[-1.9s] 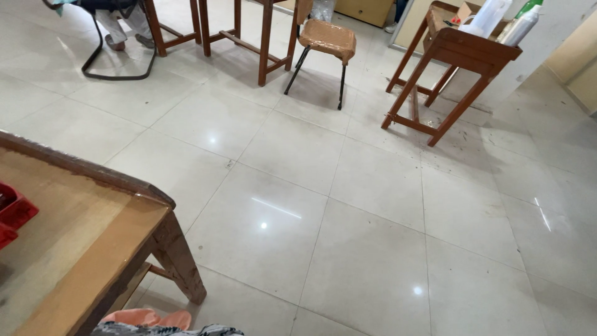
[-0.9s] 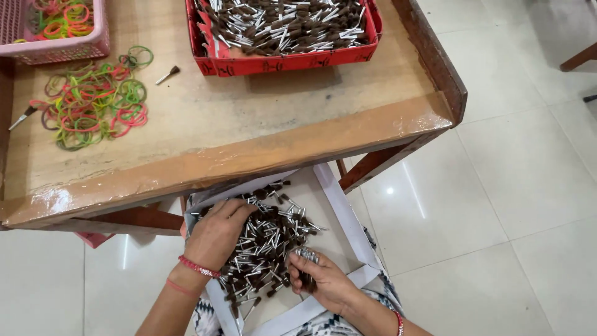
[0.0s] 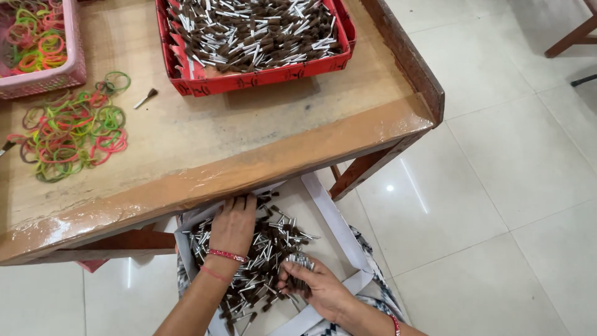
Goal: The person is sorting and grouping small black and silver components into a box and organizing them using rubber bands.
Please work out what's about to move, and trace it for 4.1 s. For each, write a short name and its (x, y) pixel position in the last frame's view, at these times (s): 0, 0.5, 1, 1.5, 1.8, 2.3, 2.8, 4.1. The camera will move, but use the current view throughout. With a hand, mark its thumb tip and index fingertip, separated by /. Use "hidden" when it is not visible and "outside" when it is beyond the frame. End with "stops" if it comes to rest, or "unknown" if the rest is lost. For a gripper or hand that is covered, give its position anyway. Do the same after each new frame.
bundle of small black and silver brushes: (298, 271) (296, 270) (295, 268) (301, 264) (296, 265) (298, 267) (282, 261) (284, 268)
left hand: (246, 213)/(248, 197) (279, 282)/(289, 266) (242, 229)/(248, 219) (277, 285)/(289, 260) (297, 285)/(286, 229) (238, 255)/(232, 232) (211, 223)/(206, 221) (259, 302)/(272, 275)
right hand: (290, 263)/(287, 266) (295, 251)/(288, 261) (289, 264)/(281, 263) (298, 251)/(288, 253) (290, 260)/(285, 259) (289, 257)/(285, 260) (272, 258)/(269, 259) (278, 261)/(273, 261)

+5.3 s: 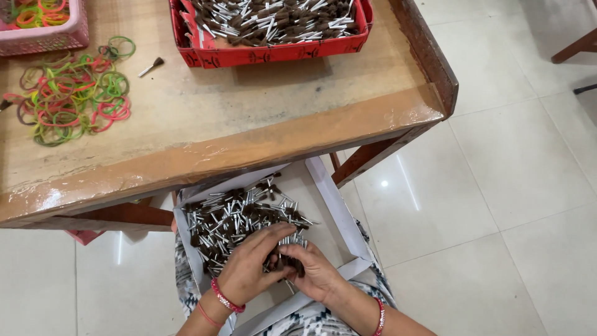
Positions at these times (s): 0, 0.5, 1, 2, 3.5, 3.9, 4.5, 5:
bundle of small black and silver brushes: (290, 253) (293, 246) (292, 250) (288, 253) (312, 240) (308, 244) (296, 252) (295, 248)
left hand: (291, 272)/(293, 228) (201, 239)/(203, 226) (225, 232)/(231, 225) (280, 270)/(271, 224) (250, 270)/(251, 248) (249, 257)/(251, 248) (264, 280)/(284, 253) (272, 255)/(278, 237)
right hand: (285, 248)/(280, 249) (284, 241)/(281, 242) (283, 240)/(278, 242) (281, 247)/(276, 248) (305, 232)/(298, 227) (301, 238)/(296, 232) (286, 244)/(280, 246) (283, 252)/(279, 242)

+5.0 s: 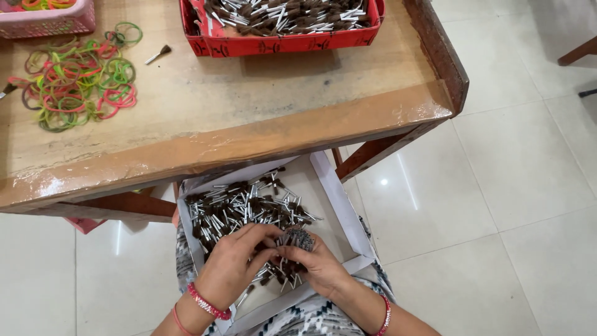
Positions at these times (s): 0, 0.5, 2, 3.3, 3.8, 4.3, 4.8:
bundle of small black and silver brushes: (295, 245) (297, 244) (303, 239) (298, 242) (299, 239) (292, 259) (294, 259)
left hand: (272, 252)/(278, 234) (265, 241)/(274, 224) (277, 264)/(285, 250) (288, 266)/(291, 243) (297, 273)/(290, 211) (293, 287)/(300, 232) (242, 255)/(236, 231)
right hand: (282, 248)/(279, 239) (285, 243)/(279, 239) (295, 233)/(287, 231) (290, 239)/(283, 232) (292, 235)/(286, 232) (281, 256)/(275, 244) (283, 259)/(278, 255)

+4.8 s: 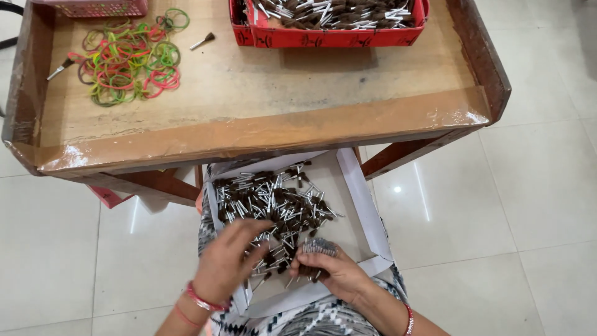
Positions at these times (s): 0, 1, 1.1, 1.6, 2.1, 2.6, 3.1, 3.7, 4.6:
bundle of small black and silver brushes: (315, 258) (316, 248) (317, 249) (316, 242) (326, 240) (312, 253) (348, 243) (330, 245) (329, 264)
left hand: (268, 248)/(264, 224) (262, 235)/(266, 224) (265, 236)/(266, 226) (290, 273)/(298, 252) (275, 267)/(271, 259) (295, 264)/(293, 240) (307, 232)/(298, 214) (307, 270)/(321, 247) (329, 292)/(337, 247)
right hand: (305, 256)/(300, 252) (307, 244)/(301, 241) (307, 245)/(302, 244) (309, 238)/(302, 237) (311, 239)/(309, 236) (295, 261)/(294, 260) (341, 235)/(334, 232) (323, 239)/(315, 239) (314, 272)/(305, 257)

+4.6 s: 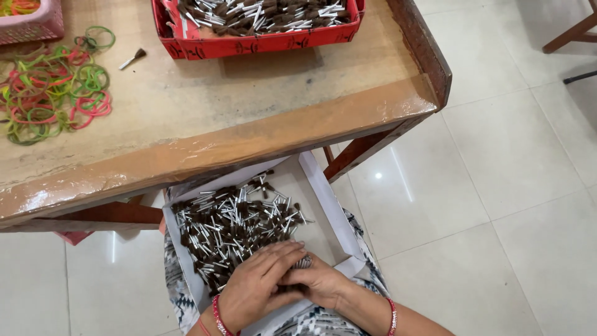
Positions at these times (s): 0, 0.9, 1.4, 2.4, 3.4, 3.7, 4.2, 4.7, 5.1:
bundle of small black and silver brushes: (297, 267) (299, 251) (313, 243) (301, 242) (300, 243) (299, 246) (296, 244) (295, 257) (296, 245)
left hand: (298, 295)/(299, 249) (281, 279)/(293, 258) (272, 212)/(276, 201) (276, 266)/(287, 241) (273, 246)/(277, 226) (270, 228)/(271, 213) (282, 251)/(281, 225) (293, 281)/(307, 240) (273, 242)/(274, 228)
right hand: (284, 277)/(275, 262) (295, 247)/(289, 247) (306, 239)/(300, 239) (297, 237)/(290, 238) (289, 245)/(285, 236) (291, 250)/(286, 243) (286, 249)/(282, 238) (277, 264)/(272, 243) (282, 254)/(279, 243)

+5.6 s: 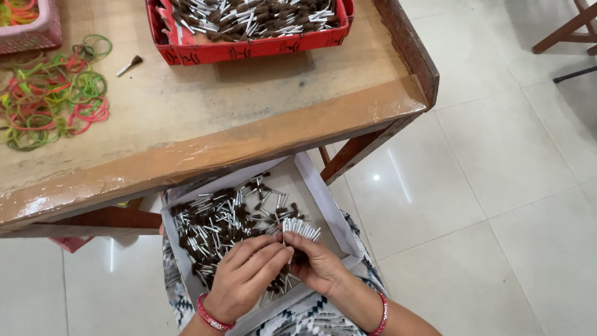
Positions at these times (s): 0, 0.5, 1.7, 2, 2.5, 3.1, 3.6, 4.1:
bundle of small black and silver brushes: (299, 239) (306, 236) (301, 238) (304, 236) (305, 239) (312, 231) (315, 228) (322, 229)
left hand: (282, 264)/(285, 246) (274, 256)/(270, 246) (276, 262)/(286, 240) (281, 260)/(286, 240) (253, 199)/(257, 188) (278, 224)/(285, 212) (291, 233)/(295, 213) (267, 217)/(267, 203)
right hand: (291, 234)/(283, 230) (298, 236)/(293, 230) (295, 236)/(289, 233) (295, 233)/(291, 227) (295, 240)/(289, 237) (303, 230)/(299, 227) (305, 229)/(306, 220) (310, 228)/(312, 220)

